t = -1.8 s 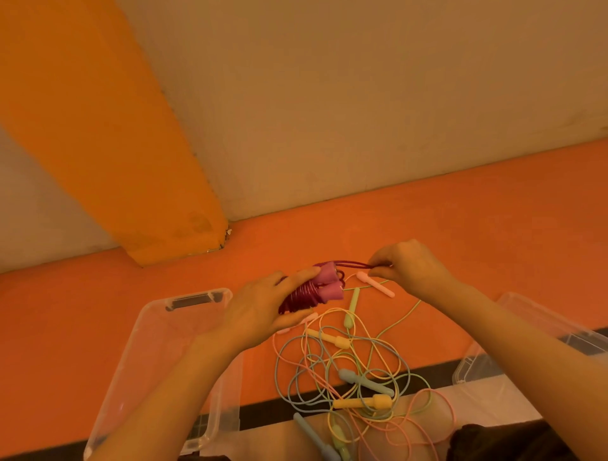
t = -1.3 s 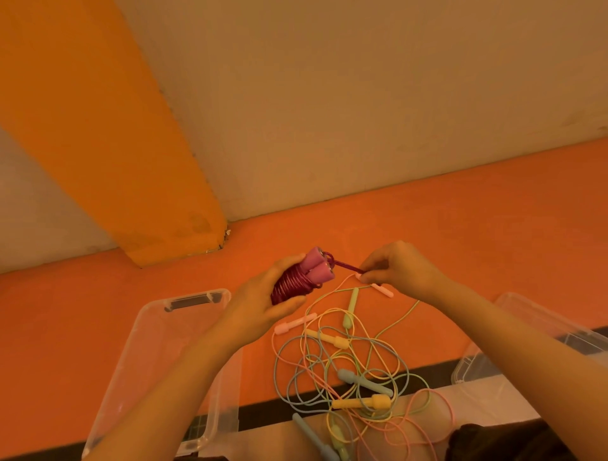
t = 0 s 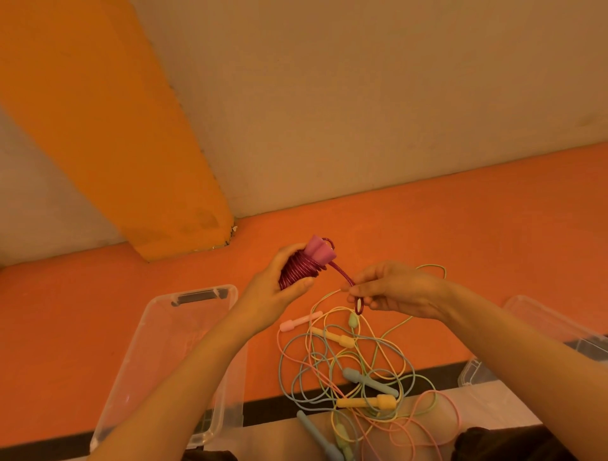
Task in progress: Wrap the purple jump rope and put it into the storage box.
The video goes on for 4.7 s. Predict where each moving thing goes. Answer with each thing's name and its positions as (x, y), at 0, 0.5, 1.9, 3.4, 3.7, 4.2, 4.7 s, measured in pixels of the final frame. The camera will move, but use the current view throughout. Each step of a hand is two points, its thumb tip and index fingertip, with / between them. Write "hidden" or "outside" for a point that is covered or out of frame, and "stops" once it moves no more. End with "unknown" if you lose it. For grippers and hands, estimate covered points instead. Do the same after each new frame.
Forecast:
purple jump rope: (306, 262) (309, 268) (321, 286) (314, 281) (317, 283) (319, 282) (323, 286)
left hand: (313, 279)/(308, 244) (314, 288)/(313, 250) (323, 306)/(331, 265) (315, 303)/(323, 262) (322, 304)/(325, 261) (323, 305)/(326, 262) (327, 309)/(331, 261)
right hand: (349, 293)/(341, 290) (353, 300)/(347, 301) (347, 263)/(346, 264) (344, 267)/(341, 249) (347, 273)/(342, 262) (348, 268)/(345, 269) (351, 254)/(337, 256)

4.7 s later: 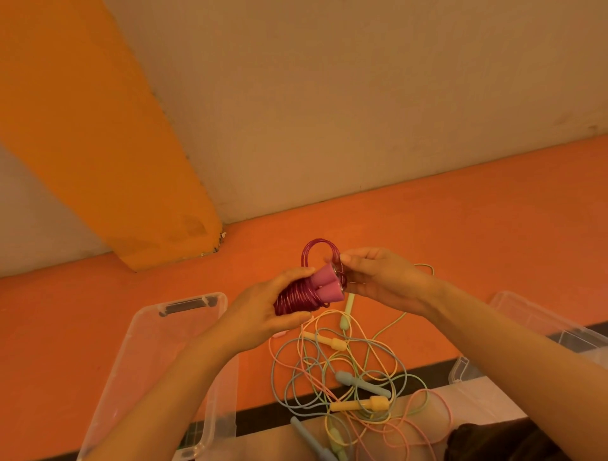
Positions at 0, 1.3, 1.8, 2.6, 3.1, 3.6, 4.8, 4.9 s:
purple jump rope: (310, 291) (330, 343) (333, 370) (322, 365) (318, 345) (308, 291) (321, 273) (321, 272)
left hand: (313, 315)/(317, 266) (324, 358)/(341, 316) (324, 382)/(345, 350) (309, 379)/(334, 347) (305, 359)/(331, 327) (300, 304)/(319, 270) (324, 292)/(328, 247) (324, 293)/(328, 246)
right hand: (337, 258)/(323, 261) (360, 243)/(355, 258) (349, 341)/(323, 325) (355, 334)/(349, 322) (370, 322)/(358, 304) (375, 298)/(357, 268) (355, 244)/(353, 240) (353, 242)/(352, 240)

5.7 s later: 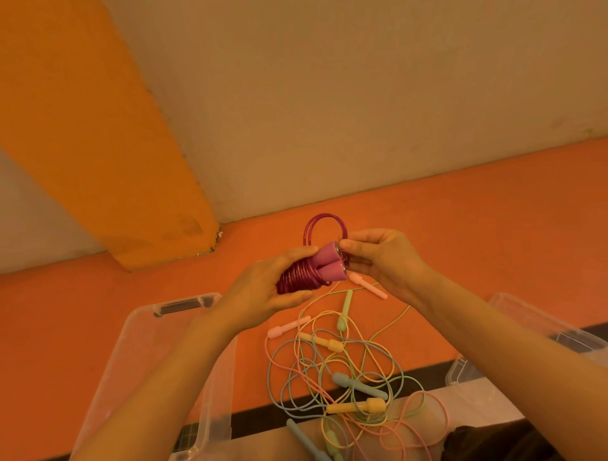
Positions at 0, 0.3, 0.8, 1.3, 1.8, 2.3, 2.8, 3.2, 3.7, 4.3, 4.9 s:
purple jump rope: (312, 270) (309, 272) (310, 275) (310, 279) (315, 284) (310, 280) (305, 281) (300, 275) (303, 269) (288, 255) (293, 263)
left hand: (313, 292)/(317, 247) (312, 294)/(315, 249) (314, 296)/(315, 249) (314, 300)/(317, 253) (317, 305)/(320, 258) (314, 300)/(317, 255) (309, 300)/(312, 256) (302, 293)/(302, 252) (305, 285)/(301, 245) (292, 276)/(283, 236) (295, 281)/(290, 242)
right hand: (338, 245)/(338, 241) (336, 250)/(334, 249) (341, 253)/(332, 250) (341, 257)/(335, 260) (347, 257)/(340, 251) (338, 267)/(326, 265) (339, 252)/(323, 264) (322, 301)/(317, 261) (324, 280)/(330, 252) (321, 288)/(323, 274) (312, 300)/(319, 257)

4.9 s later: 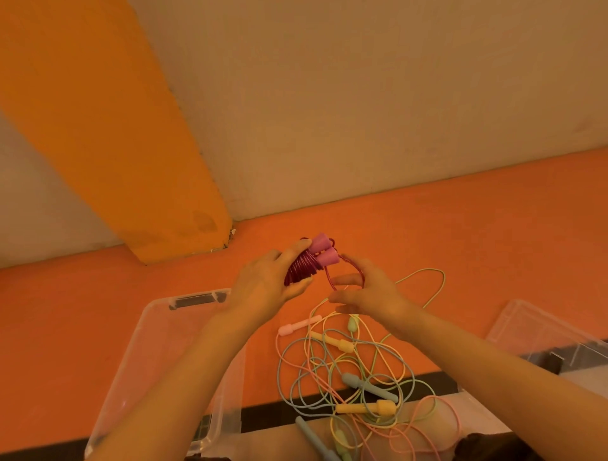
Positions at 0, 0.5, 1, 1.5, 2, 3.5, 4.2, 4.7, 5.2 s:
purple jump rope: (311, 260) (311, 258) (306, 257) (309, 260) (304, 256) (315, 274) (234, 307) (163, 333) (176, 384)
left hand: (313, 279)/(309, 240) (316, 277)/(309, 238) (310, 273)/(302, 238) (313, 276)/(304, 238) (313, 269)/(298, 228) (315, 275)/(309, 258) (225, 286)/(235, 290) (157, 316)/(166, 310) (167, 370)/(172, 364)
right hand: (328, 298)/(336, 256) (330, 289)/(346, 245) (329, 292)/(330, 292) (333, 296)/(341, 266) (331, 283)/(354, 258) (319, 273)/(316, 273) (237, 302)/(234, 295) (165, 329)/(166, 322) (172, 377)/(177, 374)

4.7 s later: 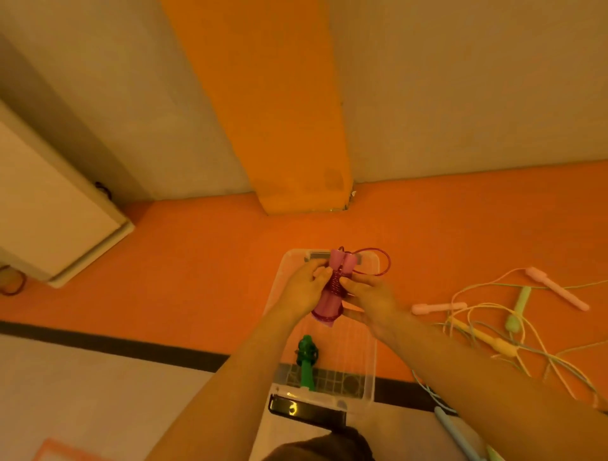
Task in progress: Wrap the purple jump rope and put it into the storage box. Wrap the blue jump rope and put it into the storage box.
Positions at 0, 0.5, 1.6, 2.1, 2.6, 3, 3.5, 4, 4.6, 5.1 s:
purple jump rope: (334, 285) (318, 336) (335, 368) (331, 366) (336, 362) stops
blue jump rope: (451, 404) (451, 404) (451, 404) (451, 404) (451, 404) (451, 404) (451, 404) (451, 404) (488, 406) (478, 392)
left hand: (329, 266)/(333, 261) (312, 320)/(313, 315) (318, 364)/(328, 356) (319, 336)/(319, 328) (330, 285)/(332, 274) (420, 269)/(421, 252) (548, 310)/(543, 289) (513, 321)/(514, 304) (471, 328)/(465, 314) (468, 325)/(465, 315)
right hand: (339, 281)/(339, 274) (318, 328)/(319, 326) unknown

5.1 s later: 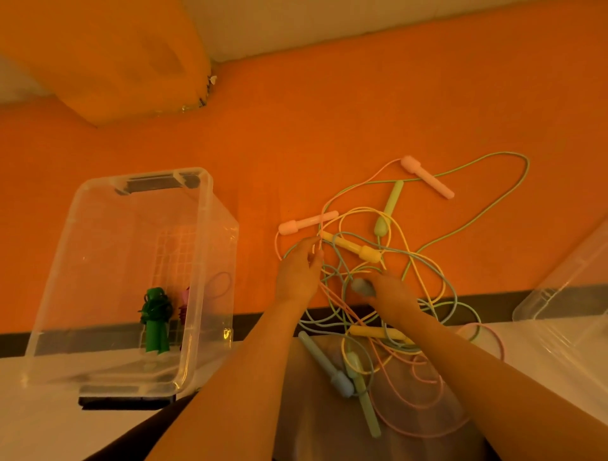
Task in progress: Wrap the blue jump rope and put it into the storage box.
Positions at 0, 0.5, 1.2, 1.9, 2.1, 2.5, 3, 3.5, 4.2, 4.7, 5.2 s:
blue jump rope: (363, 287) (355, 265) (336, 160) (372, 84) (388, 34) outside (291, 7) (385, 27) (292, 18) (273, 11) (375, 39)
left hand: (320, 248)/(321, 234) (309, 236)/(314, 216) (300, 253)/(300, 160) (311, 133)/outside unknown
right hand: (363, 290)/(363, 277) (351, 273)/(355, 254) (308, 216)/(321, 170) (408, 181)/(419, 107) (429, 198)/(417, 179) (514, 219)/(526, 206) outside (495, 106)/(474, 67) (449, 233)/(457, 212) (494, 155)/(486, 180) (490, 106)/(505, 140)

